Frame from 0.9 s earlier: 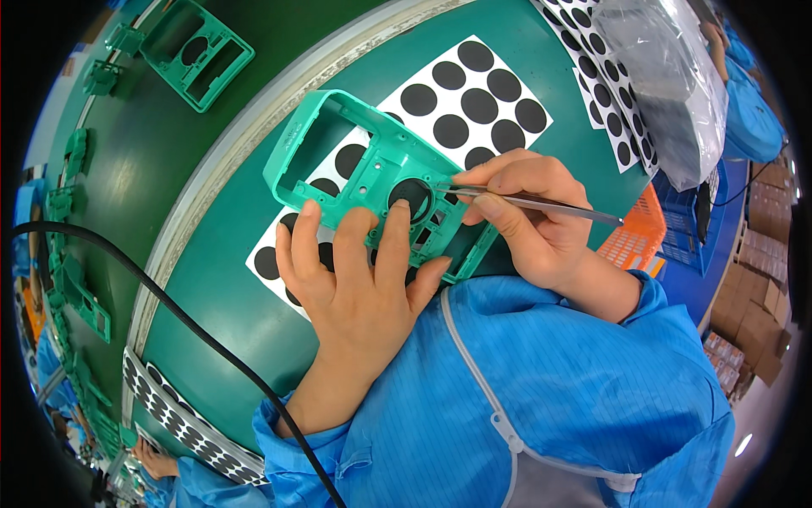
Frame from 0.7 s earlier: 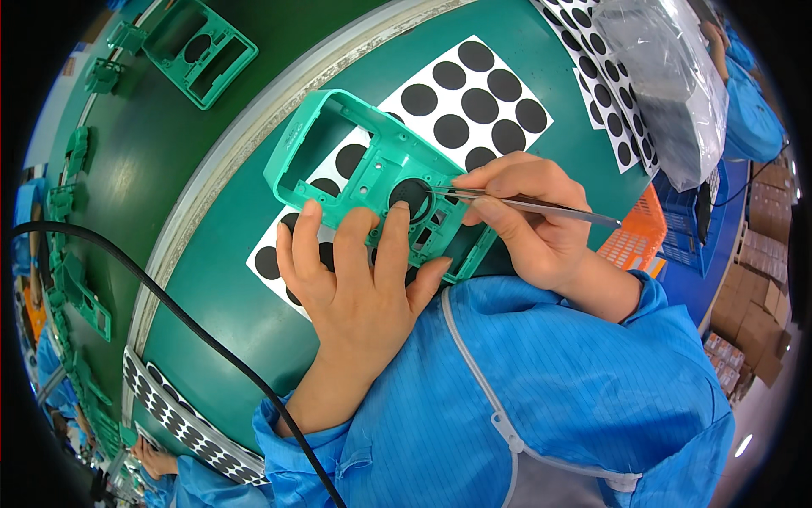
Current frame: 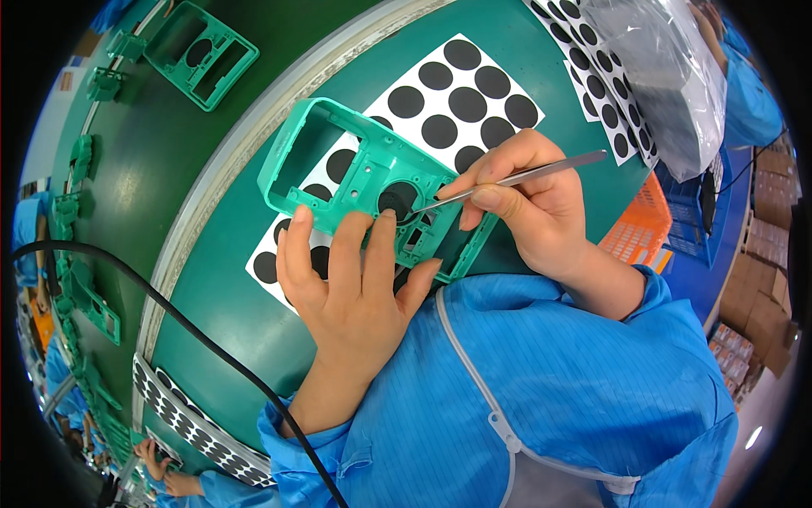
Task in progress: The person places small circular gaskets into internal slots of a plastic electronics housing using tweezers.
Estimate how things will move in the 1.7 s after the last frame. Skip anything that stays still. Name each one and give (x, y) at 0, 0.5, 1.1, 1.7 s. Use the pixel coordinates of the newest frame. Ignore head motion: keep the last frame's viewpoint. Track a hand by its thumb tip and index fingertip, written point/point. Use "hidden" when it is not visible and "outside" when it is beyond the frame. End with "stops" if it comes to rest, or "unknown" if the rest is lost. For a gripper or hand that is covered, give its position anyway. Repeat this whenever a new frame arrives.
left hand: (423, 257)/(385, 216) (425, 263)/(397, 226) stops

